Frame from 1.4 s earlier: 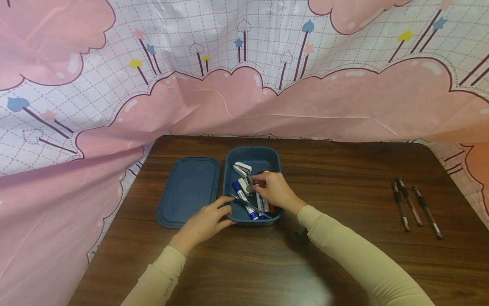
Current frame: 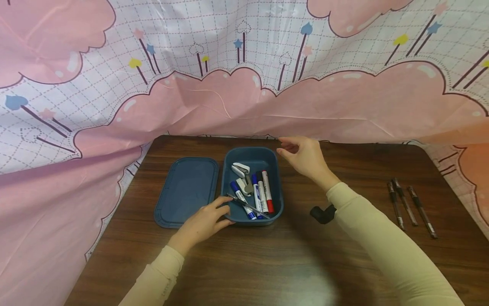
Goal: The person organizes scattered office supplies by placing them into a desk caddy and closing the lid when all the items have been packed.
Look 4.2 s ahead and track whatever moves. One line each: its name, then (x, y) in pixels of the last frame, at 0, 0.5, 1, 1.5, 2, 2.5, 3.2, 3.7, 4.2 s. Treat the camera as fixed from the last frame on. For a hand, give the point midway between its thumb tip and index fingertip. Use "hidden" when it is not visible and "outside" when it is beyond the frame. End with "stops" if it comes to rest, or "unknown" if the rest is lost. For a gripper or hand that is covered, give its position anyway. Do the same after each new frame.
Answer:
right hand: (281, 146) (307, 128) (345, 115) (396, 132) (401, 168) (395, 179) (394, 186) (393, 191) (393, 194)

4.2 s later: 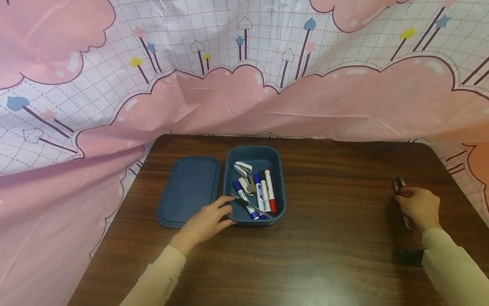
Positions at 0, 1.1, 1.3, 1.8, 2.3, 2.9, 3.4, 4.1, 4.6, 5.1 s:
clear pen with black grip: (402, 207) (403, 203) (404, 200) (402, 183) (385, 151) (346, 129) (321, 129) (267, 160) (260, 183) (261, 193)
right hand: (399, 193) (400, 188) (402, 184) (400, 168) (384, 137) (344, 114) (318, 114) (264, 149) (257, 173) (255, 183)

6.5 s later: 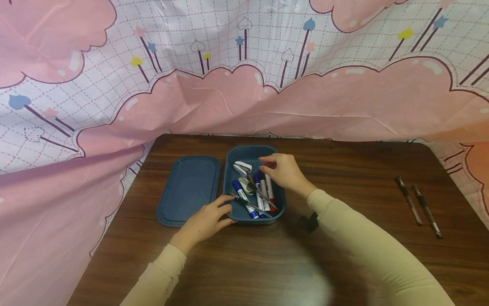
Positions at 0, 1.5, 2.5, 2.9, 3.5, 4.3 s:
right hand: (262, 164) (360, 100) (430, 137) (422, 167) (411, 186) (407, 193)

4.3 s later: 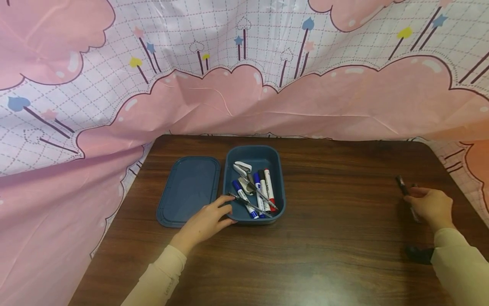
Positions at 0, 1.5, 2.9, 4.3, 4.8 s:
clear pen with black grip: (408, 199) (402, 166) (282, 130) (257, 186) (257, 186)
right hand: (407, 192) (402, 160) (283, 125) (258, 179) (257, 180)

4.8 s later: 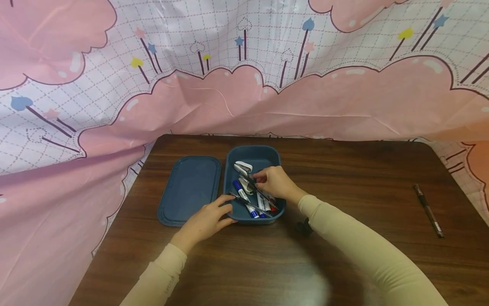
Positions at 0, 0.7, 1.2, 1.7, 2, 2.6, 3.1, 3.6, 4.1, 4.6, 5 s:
right hand: (257, 181) (256, 180) (256, 172) (264, 158) (278, 147) (314, 122) (354, 113) (403, 120) (435, 153) (439, 169) (441, 184)

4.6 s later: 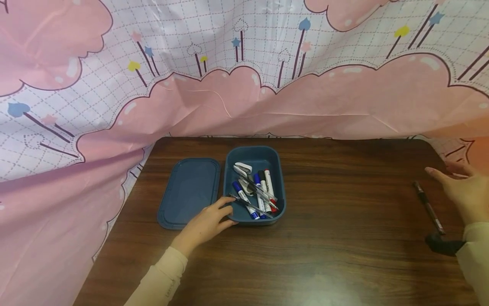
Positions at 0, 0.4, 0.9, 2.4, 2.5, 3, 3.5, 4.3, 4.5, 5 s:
clear pen with black grip: (429, 208) (429, 208) (429, 208) (426, 203) (426, 201) (423, 191) (415, 178) (361, 148) (346, 143) (316, 139)
right hand: (438, 166) (440, 181) (434, 190) (426, 193) (426, 191) (422, 182) (415, 168) (362, 140) (347, 134) (316, 131)

